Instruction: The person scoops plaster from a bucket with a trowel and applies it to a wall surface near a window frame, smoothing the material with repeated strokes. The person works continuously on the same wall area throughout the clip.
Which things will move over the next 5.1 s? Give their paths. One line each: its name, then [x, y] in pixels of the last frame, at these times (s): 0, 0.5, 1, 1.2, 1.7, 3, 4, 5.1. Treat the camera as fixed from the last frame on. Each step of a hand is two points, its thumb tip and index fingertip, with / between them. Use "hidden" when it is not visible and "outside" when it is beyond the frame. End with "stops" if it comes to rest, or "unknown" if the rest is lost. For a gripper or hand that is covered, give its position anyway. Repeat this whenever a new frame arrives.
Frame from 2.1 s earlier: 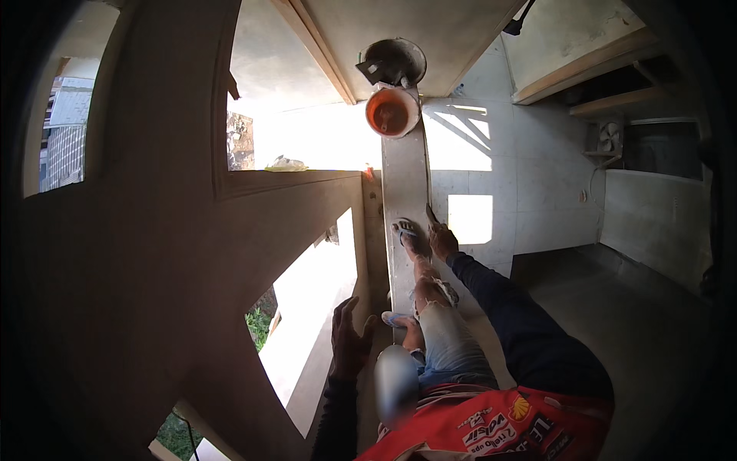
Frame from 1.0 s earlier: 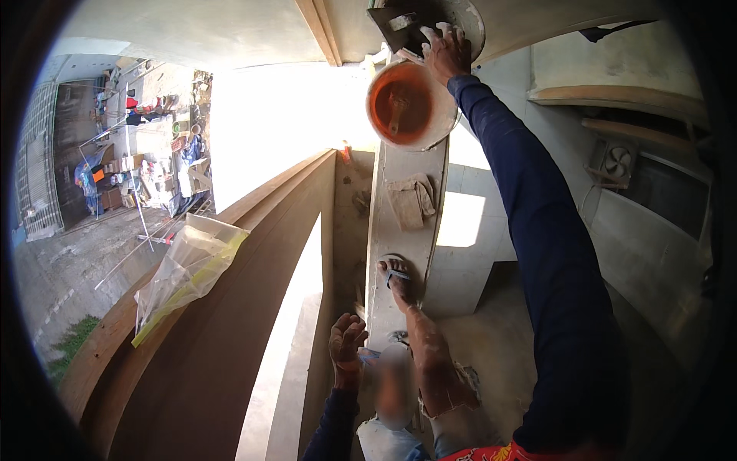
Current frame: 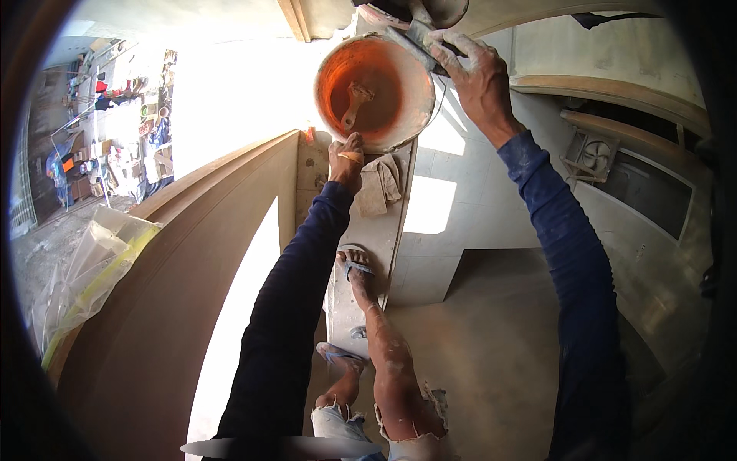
orange bucket with a brush inside: [374, 93] [380, 292] outside outside outside outside outside outside
plastering float trowel: [419, 47] [395, 261] [367, 433] outside hidden hidden outside hidden
left hand: [366, 145]/[365, 144] [339, 312]/[346, 311] [324, 440]/[331, 430] outside/[311, 460] outside outside outside outside
right hand: [436, 50]/[437, 42] [384, 271]/[384, 256] [372, 434]/[370, 428] outside unknown

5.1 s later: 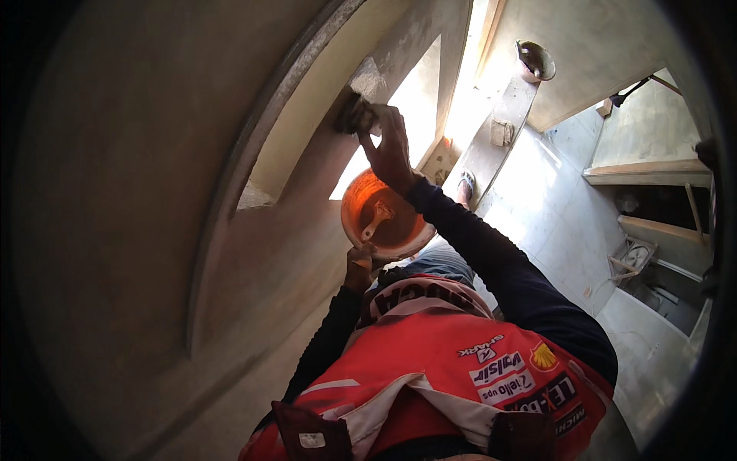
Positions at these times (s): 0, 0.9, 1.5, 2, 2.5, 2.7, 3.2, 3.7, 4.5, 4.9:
orange bucket with a brush inside: [387, 214] [396, 208] [383, 212] [388, 218] [389, 217] [387, 220] [391, 219] [399, 214] [397, 211] [403, 209]
plastering float trowel: [354, 113] [410, 207] [317, 186] [319, 152] [296, 200] [305, 175] [311, 208] [406, 211] [384, 82] [390, 54]
left hand: [369, 242]/[375, 248] [375, 239]/[379, 246] [366, 247]/[368, 253] [372, 252]/[375, 257] [371, 252]/[374, 256] [372, 253]/[374, 258] [375, 251]/[375, 257] [381, 244]/[383, 251] [379, 246]/[381, 251] [392, 249]/[389, 250]
right hand: [360, 125]/[367, 104] [407, 216]/[407, 205] [328, 187]/[325, 162] [327, 181]/[330, 159] [316, 202]/[308, 185] [319, 199]/[311, 181] [330, 215]/[319, 204] [402, 220]/[404, 213] [392, 85]/[398, 64] [398, 75]/[408, 54]

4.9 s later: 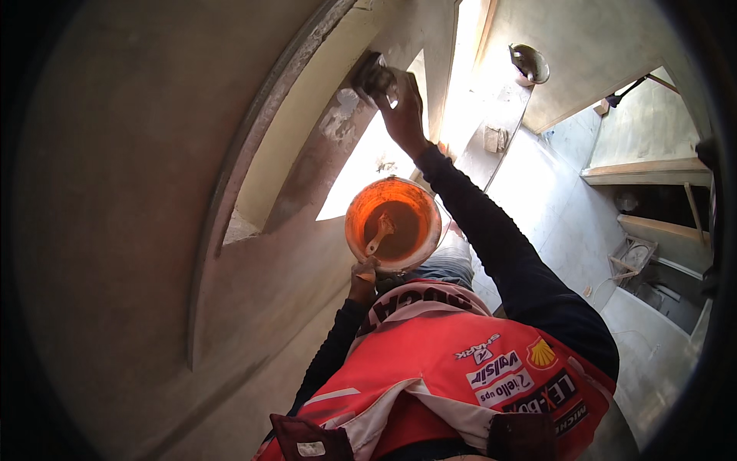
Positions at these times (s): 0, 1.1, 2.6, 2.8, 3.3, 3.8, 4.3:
orange bucket with a brush inside: [393, 225] [394, 225] [397, 223] [398, 222] [411, 213] [393, 192] [397, 189]
plastering float trowel: [371, 76] [367, 74] [367, 94] [338, 115] [409, 206] [423, 137] [404, 44]
left hand: [382, 265]/[380, 265] [382, 265]/[381, 266] [379, 256]/[383, 260] [383, 256]/[383, 259] [391, 248]/[390, 249] [384, 235]/[381, 230] [400, 246]/[388, 229]
right hand: [379, 96]/[389, 74] [375, 103]/[381, 78] [374, 107]/[376, 82] [360, 131]/[354, 105] [405, 215]/[409, 209] [433, 139]/[426, 122] [403, 59]/[414, 40]

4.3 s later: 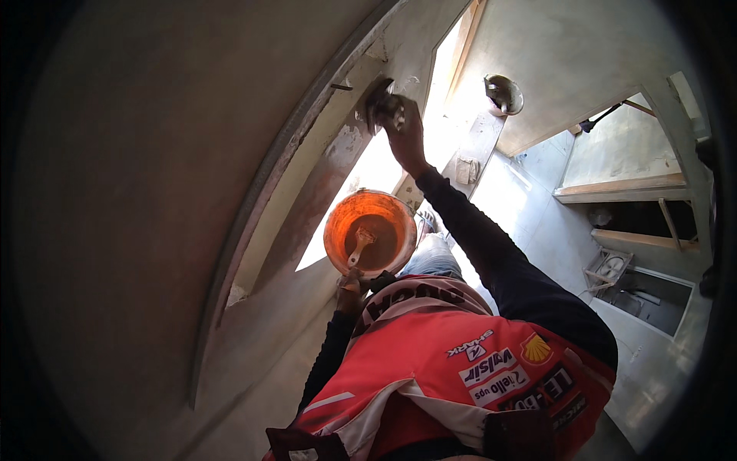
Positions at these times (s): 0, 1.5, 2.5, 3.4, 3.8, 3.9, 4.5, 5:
orange bucket with a brush inside: [370, 235] [370, 233] [373, 232] [370, 243] [359, 258] [356, 261] [347, 271] [348, 274]
plastering float trowel: [379, 105] [389, 78] [362, 123] [376, 244] [357, 200] [340, 166] [314, 211] [338, 151]
left hand: [373, 288]/[362, 273] [370, 282]/[361, 270] [365, 272]/[362, 269] [355, 276]/[357, 277] [347, 288]/[349, 293] [345, 291]/[348, 296] [334, 300]/[338, 305] [336, 303]/[338, 307]
right hand: [377, 120]/[388, 100] [390, 102]/[402, 83] [367, 139]/[375, 119] [373, 256]/[376, 246] [364, 208]/[366, 185] [345, 189]/[354, 166] [321, 210]/[325, 189] [340, 173]/[354, 152]

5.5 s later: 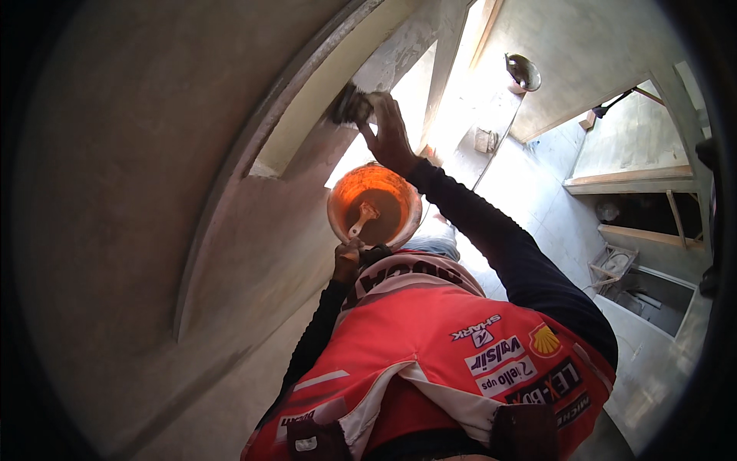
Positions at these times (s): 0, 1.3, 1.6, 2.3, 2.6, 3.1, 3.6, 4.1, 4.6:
plastering float trowel: [347, 105] [358, 141] [318, 168] [318, 160] [318, 150] [344, 110] [315, 147] [327, 123] [308, 177]
left hand: [359, 239]/[363, 244] [361, 242]/[363, 250] [358, 242]/[362, 248] [359, 244]/[360, 251] [358, 246]/[361, 252] [363, 253]/[360, 250] [363, 252]/[361, 254] [364, 256]/[360, 252] [362, 246]/[362, 254]
right hand: [368, 107]/[373, 84] [367, 153]/[373, 128] [335, 161]/[334, 139] [335, 155]/[336, 135] [336, 153]/[336, 131] [350, 137]/[356, 116] [332, 151]/[335, 129] [331, 157]/[335, 132] [319, 179]/[315, 162]

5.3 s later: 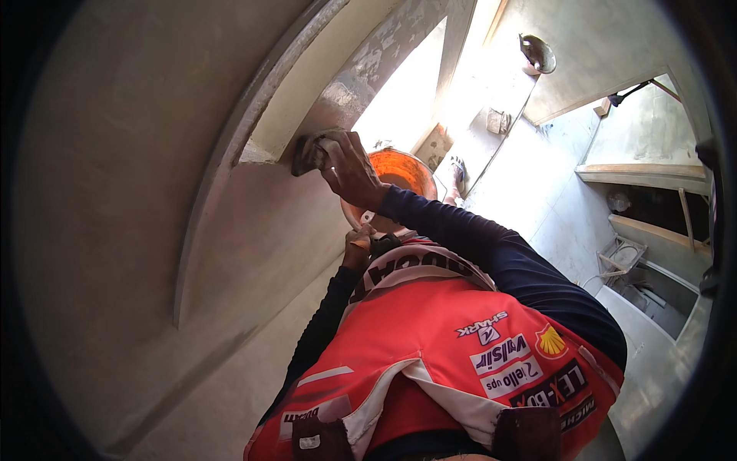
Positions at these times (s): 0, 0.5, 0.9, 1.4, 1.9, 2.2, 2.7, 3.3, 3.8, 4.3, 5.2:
orange bucket with a brush inside: [388, 194] [390, 195] [389, 194] [390, 192] [390, 191] [392, 190] [396, 189] [398, 188] [402, 183] [407, 179] [441, 130]
plastering float trowel: [309, 152] [312, 167] [312, 149] [327, 104] [356, 93] [350, 109] [375, 42] [398, 41] [382, 44] [410, 37] [477, 85]
left hand: [372, 228]/[373, 233] [372, 226]/[374, 234] [372, 229]/[372, 233] [374, 224]/[375, 227] [373, 223]/[374, 226] [374, 222]/[375, 229] [373, 218]/[378, 227] [374, 219]/[378, 223] [377, 213]/[382, 221] [384, 210]/[385, 214] [421, 154]/[423, 158]
right hand: [322, 171]/[319, 149] [321, 175]/[314, 154] [321, 170]/[317, 154] [346, 117]/[350, 90] [355, 112]/[360, 88] [354, 115]/[355, 89] [375, 79]/[387, 55] [394, 59]/[406, 40] [392, 59]/[401, 35] [404, 45]/[416, 25] [481, 81]/[477, 79]

